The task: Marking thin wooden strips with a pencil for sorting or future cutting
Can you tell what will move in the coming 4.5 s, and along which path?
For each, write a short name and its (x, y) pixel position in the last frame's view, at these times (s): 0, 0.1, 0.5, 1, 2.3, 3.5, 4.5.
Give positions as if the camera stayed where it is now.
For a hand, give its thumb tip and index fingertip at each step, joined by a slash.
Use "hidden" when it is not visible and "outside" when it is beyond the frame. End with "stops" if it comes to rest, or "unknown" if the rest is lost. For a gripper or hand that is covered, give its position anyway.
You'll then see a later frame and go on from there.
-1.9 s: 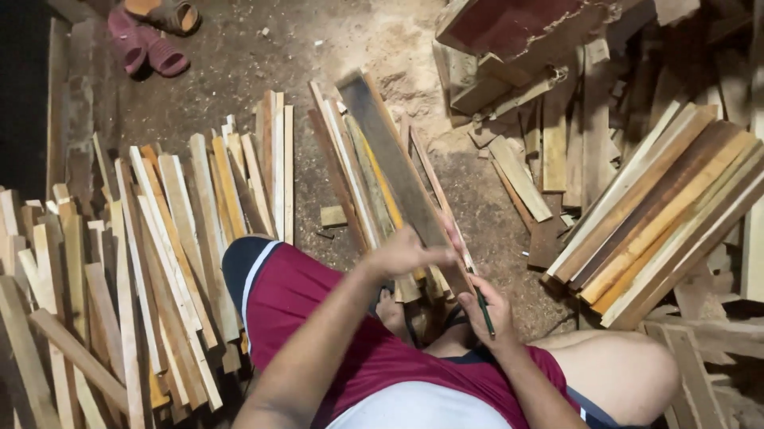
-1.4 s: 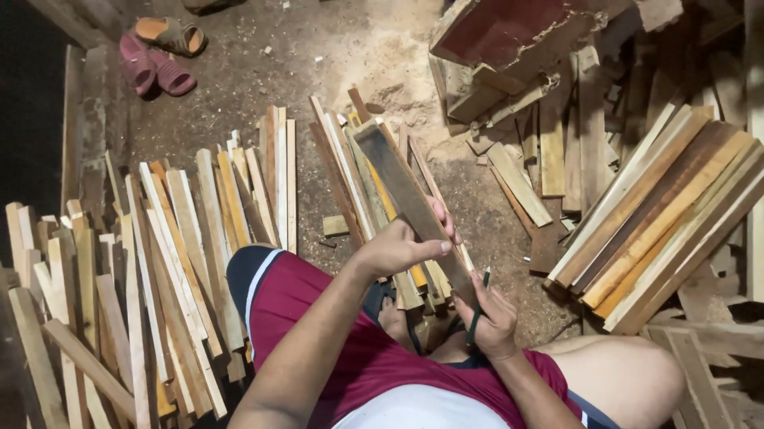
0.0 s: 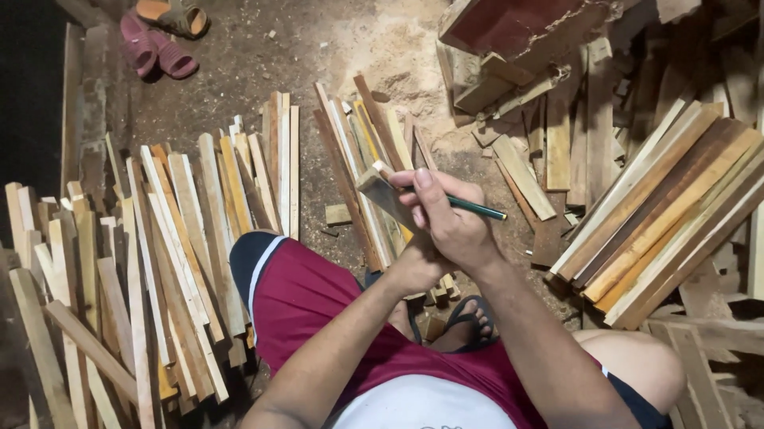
gray-brown wooden template strip: (400, 212) (392, 206) (399, 218) (386, 209) (364, 165) (328, 161) (402, 180)
green pencil: (463, 204) (468, 211) (466, 213) (489, 227) (481, 232) (502, 247) (499, 210)
pinkish-brown wooden strip: (392, 180) (388, 178) (391, 182) (397, 190) (371, 148) (340, 144) (409, 158)
left hand: (463, 257)/(464, 243) (454, 257)/(458, 241) (457, 263)/(466, 246) (450, 267)/(451, 248) (468, 280)/(471, 253) (439, 241)/(433, 206) (485, 296)/(490, 270)
right hand: (422, 170)/(397, 174) (421, 182)/(400, 188) (415, 178)/(394, 185) (434, 197)/(417, 212) (435, 203)/(419, 195) (457, 221)/(445, 232) (463, 173)/(443, 165)

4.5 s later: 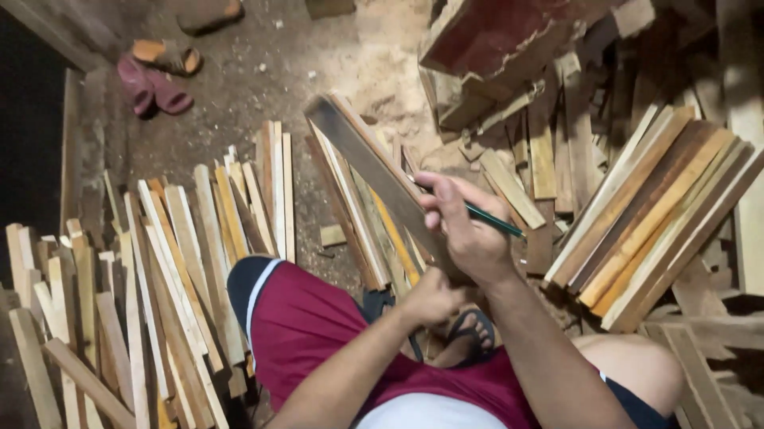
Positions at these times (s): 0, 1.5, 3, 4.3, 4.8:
gray-brown wooden template strip: (388, 191) (449, 205) (418, 177) (402, 174) (361, 182)
green pencil: (477, 213) (541, 302) (443, 283) (467, 283) (458, 296)
pinkish-brown wooden strip: (392, 169) (564, 182) (623, 206) stops
pale yellow-green wooden strip: (374, 220) (374, 220) (374, 220) (366, 166) (370, 178)
left hand: (476, 300)/(479, 274) (472, 279)/(478, 240) (423, 227)/(435, 221) (411, 224)/(408, 213) (433, 259)/(424, 236)
right hand: (441, 180)/(422, 174) (523, 272)/(515, 272) (422, 282)/(433, 264) (426, 290)/(438, 265) (443, 296)/(453, 264)

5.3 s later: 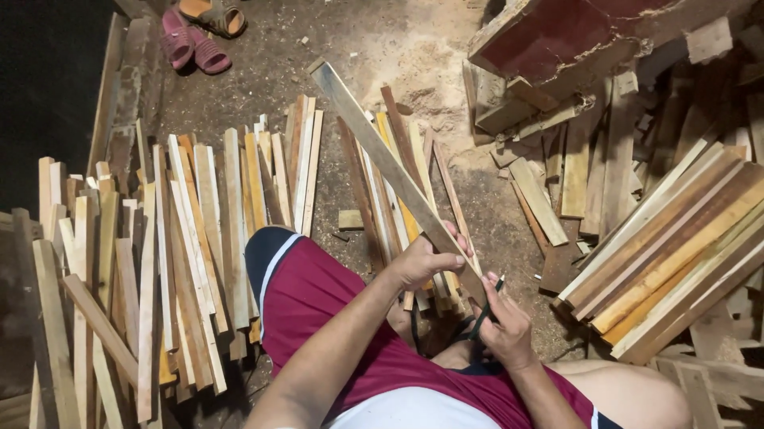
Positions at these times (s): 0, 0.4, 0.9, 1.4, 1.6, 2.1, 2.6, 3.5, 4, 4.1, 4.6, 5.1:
gray-brown wooden template strip: (402, 185) (400, 180) (398, 171) (403, 176) (433, 204) (434, 215) (458, 237) (392, 187) (379, 182) (379, 181) (375, 175) (453, 222)
green pencil: (486, 309) (486, 309) (486, 305) (524, 293) (545, 245) (519, 244) (553, 224) (530, 295) (550, 309) (551, 311) (557, 306) (559, 204)
pale yellow-green wooden strip: (407, 176) (405, 171) (406, 161) (410, 161) (442, 190) (440, 186) (464, 188) (400, 170) (390, 168) (391, 169) (388, 159) (462, 172)
left hand: (458, 263)/(455, 235) (459, 261)/(457, 233) (460, 259)/(459, 229) (471, 271)/(466, 236) (481, 307)/(485, 286) (481, 321)/(485, 307) (484, 330)/(491, 305) (467, 279)/(464, 245) (454, 251)/(446, 216) (454, 252)/(445, 216) (455, 255)/(449, 221) (488, 327)/(494, 310)
right hand: (476, 306)/(485, 278) (476, 306)/(484, 278) (479, 304)/(486, 275) (519, 275)/(521, 249) (539, 214)/(508, 194) (493, 209)/(470, 206) (532, 186)/(498, 174) (501, 272)/(483, 276) (518, 289)/(504, 290) (519, 284)/(504, 287) (534, 277)/(518, 271) (534, 154)/(502, 142)

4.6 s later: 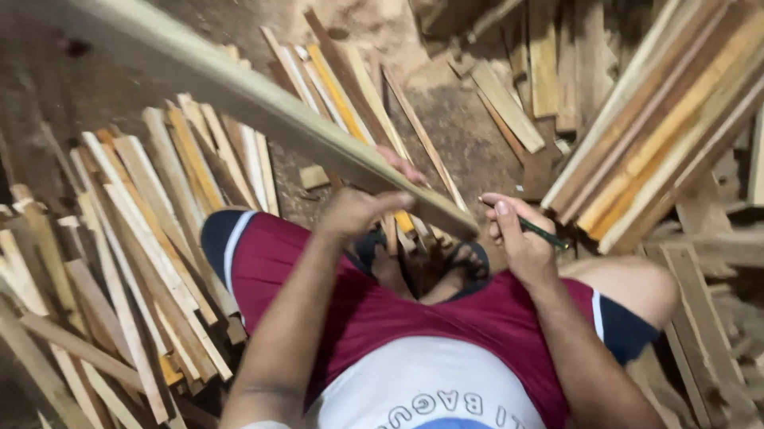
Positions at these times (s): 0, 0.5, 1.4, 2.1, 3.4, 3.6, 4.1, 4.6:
gray-brown wooden template strip: (298, 139) (407, 165) (384, 124) (514, 187) (363, 143) (366, 147) (366, 137) (400, 97)
green pencil: (530, 226) (488, 128) (500, 253) (595, 199) (435, 236) (435, 238) (435, 236) (458, 220)
pale yellow-green wooden strip: (302, 118) (399, 108) (388, 99) (662, 111) (634, 123) stops
reddish-tan wooden strip: hidden hidden hidden hidden (332, 147) (338, 147) (335, 141) (316, 106)
left hand: (411, 203)/(396, 169) (467, 264)/(470, 245) (459, 216)/(455, 152) (498, 221)/(510, 221) (366, 206)/(357, 212) (382, 210)/(360, 207) (382, 209)/(372, 204) (414, 216)/(406, 190)
right hand: (501, 202)/(485, 200) (441, 74)/(404, 67) (479, 229)/(467, 222) (591, 184)/(606, 191) (405, 231)/(415, 221) (404, 234)/(416, 223) (409, 233)/(417, 221) (420, 224)/(433, 200)

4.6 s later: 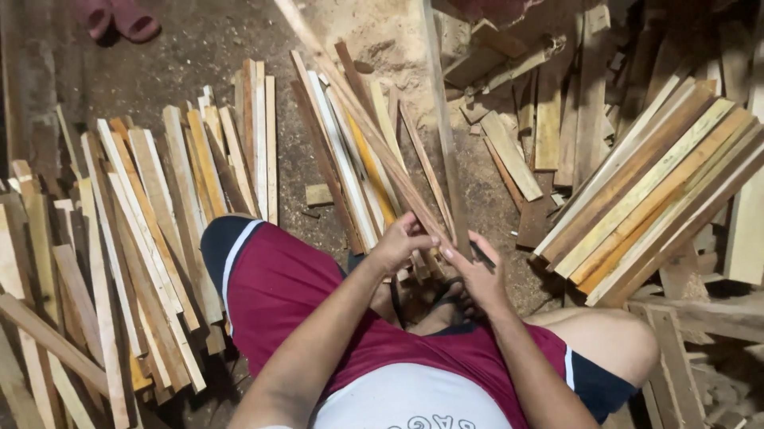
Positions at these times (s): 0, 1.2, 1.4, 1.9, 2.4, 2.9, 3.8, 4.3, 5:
gray-brown wooden template strip: (444, 131) (365, 173) (366, 175) (418, 189) (428, 193) (365, 141) (334, 150) (380, 156) (348, 133)
green pencil: (481, 255) (473, 278) (488, 262) (490, 167) (506, 176) (494, 232) (513, 247) (512, 216) (518, 239)
reddish-tan wooden strip: (364, 125) (370, 168) (370, 167) (425, 136) (431, 139) (377, 126) (366, 135) (397, 139) (372, 115)
left hand: (440, 244)/(434, 218) (435, 228)/(430, 208) (442, 237)/(439, 217) (477, 299)/(483, 285) (477, 298)/(476, 291) (448, 244)/(450, 229) (420, 207)/(413, 185) (459, 253)/(463, 230) (442, 217)/(442, 192)
right hand: (444, 253)/(458, 231) (460, 272)/(466, 248) (475, 249)/(487, 222) (463, 133)/(438, 119) (470, 141)/(445, 128) (453, 210)/(439, 208) (480, 232)/(468, 229) (480, 189)/(462, 181) (483, 223)/(472, 221)

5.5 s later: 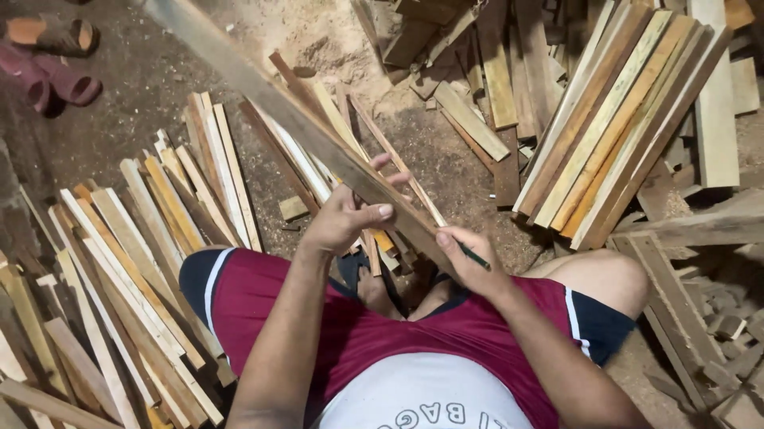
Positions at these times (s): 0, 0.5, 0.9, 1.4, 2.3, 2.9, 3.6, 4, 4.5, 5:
gray-brown wooden template strip: (316, 143) (347, 140) (459, 178) (490, 168) (365, 147) (354, 145) (301, 177) (313, 184) (361, 184) (356, 184)
green pencil: (469, 253) (500, 263) (596, 193) (566, 201) (428, 238) (427, 242) (430, 250) (439, 252) (409, 177) (392, 183)
reddish-tan wooden strip: (325, 127) (450, 111) (644, 107) (617, 120) (601, 133) stops
golden-yellow wooden strip: (308, 129) (308, 129) (308, 129) (308, 129) (311, 155) (299, 147) (290, 170) (296, 171) (350, 161) (343, 161)
left hand: (394, 210)/(389, 155) (392, 217)/(399, 175) (452, 252)/(467, 231) (470, 207)/(484, 211) (388, 206)/(368, 207) (390, 222)/(377, 203) (385, 228)/(385, 202) (383, 225)/(382, 201) (433, 266)/(429, 256) (432, 274)/(432, 265)
right hand: (437, 233)/(427, 235) (484, 234)/(470, 240) (586, 183)/(591, 177) (569, 194)/(586, 191) (404, 232)/(414, 213) (403, 239)/(411, 218) (419, 254)/(415, 224) (430, 255)/(427, 226) (389, 156)/(362, 142) (359, 159)/(337, 160)

